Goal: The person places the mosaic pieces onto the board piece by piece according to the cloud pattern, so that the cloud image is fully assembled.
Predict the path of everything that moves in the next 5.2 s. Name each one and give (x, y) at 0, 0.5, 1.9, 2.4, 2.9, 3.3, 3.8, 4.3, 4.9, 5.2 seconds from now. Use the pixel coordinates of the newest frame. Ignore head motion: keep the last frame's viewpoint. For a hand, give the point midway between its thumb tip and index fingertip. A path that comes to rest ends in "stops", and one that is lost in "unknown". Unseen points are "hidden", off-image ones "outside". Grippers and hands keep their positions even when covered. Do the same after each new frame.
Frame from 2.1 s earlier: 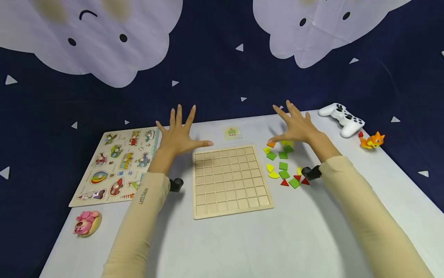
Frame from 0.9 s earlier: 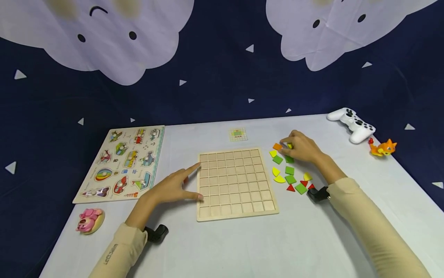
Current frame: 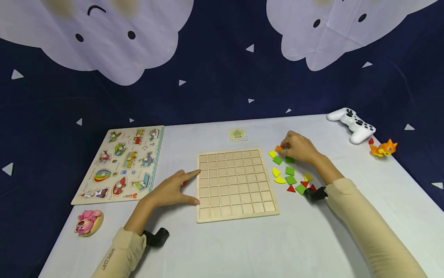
orange square mosaic piece: (279, 148) (280, 147) (232, 161) stops
right hand: (282, 150) (282, 150) (235, 163) (231, 165) (248, 153) (272, 150) (274, 152) stops

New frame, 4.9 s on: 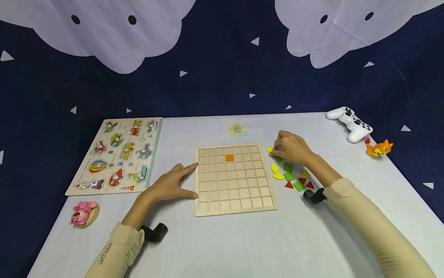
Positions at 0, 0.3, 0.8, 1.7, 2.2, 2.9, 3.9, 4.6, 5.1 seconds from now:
yellow quarter-circle mosaic piece: (270, 151) (269, 151) (268, 152) (246, 152) (227, 157) (220, 159) stops
right hand: (273, 153) (272, 151) (271, 153) (250, 154) (231, 159) (223, 161) (265, 160) (276, 168) (275, 169)

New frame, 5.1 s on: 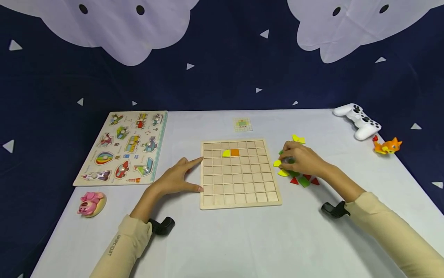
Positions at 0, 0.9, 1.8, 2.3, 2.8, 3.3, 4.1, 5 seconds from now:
yellow quarter-circle mosaic piece: (277, 163) (275, 158) (247, 160) (232, 161) (220, 161) stops
right hand: (281, 165) (280, 160) (251, 162) (235, 162) (224, 164) (220, 162) (232, 157) (288, 174)

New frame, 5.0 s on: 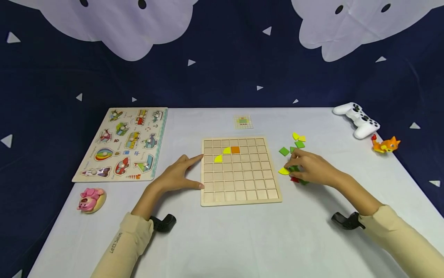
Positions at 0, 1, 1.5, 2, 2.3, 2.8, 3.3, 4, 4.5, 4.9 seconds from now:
yellow quarter-circle mosaic piece: (284, 171) (282, 171) (270, 165) (245, 166) (236, 166) (224, 167) (219, 166) stops
right hand: (288, 172) (285, 175) (274, 169) (249, 169) (240, 169) (228, 169) (223, 169) (232, 159) (284, 134) (299, 135)

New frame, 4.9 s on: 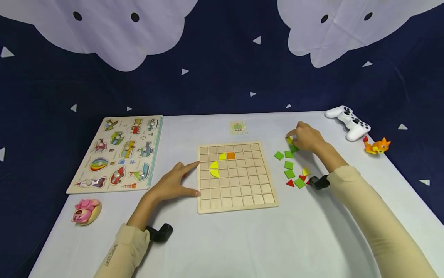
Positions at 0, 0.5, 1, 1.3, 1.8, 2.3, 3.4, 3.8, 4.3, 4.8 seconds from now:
yellow quarter-circle mosaic piece: (289, 140) (291, 140) (293, 141) (289, 139) (257, 146) (239, 153) stops
right hand: (293, 139) (294, 141) (295, 142) (291, 142) (258, 150) (240, 156) (255, 149) (285, 143) (306, 145) (306, 148)

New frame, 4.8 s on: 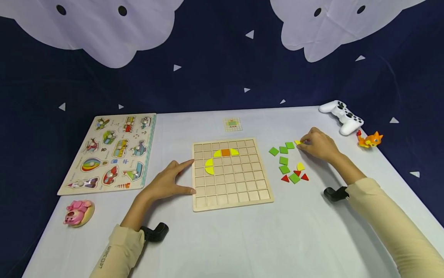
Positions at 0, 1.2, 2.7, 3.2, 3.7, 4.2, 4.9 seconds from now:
yellow quarter-circle mosaic piece: (298, 142) (260, 152) (245, 158) stops
right hand: (301, 144) (262, 154) (298, 160) (304, 166) (306, 168) (305, 168) (302, 169)

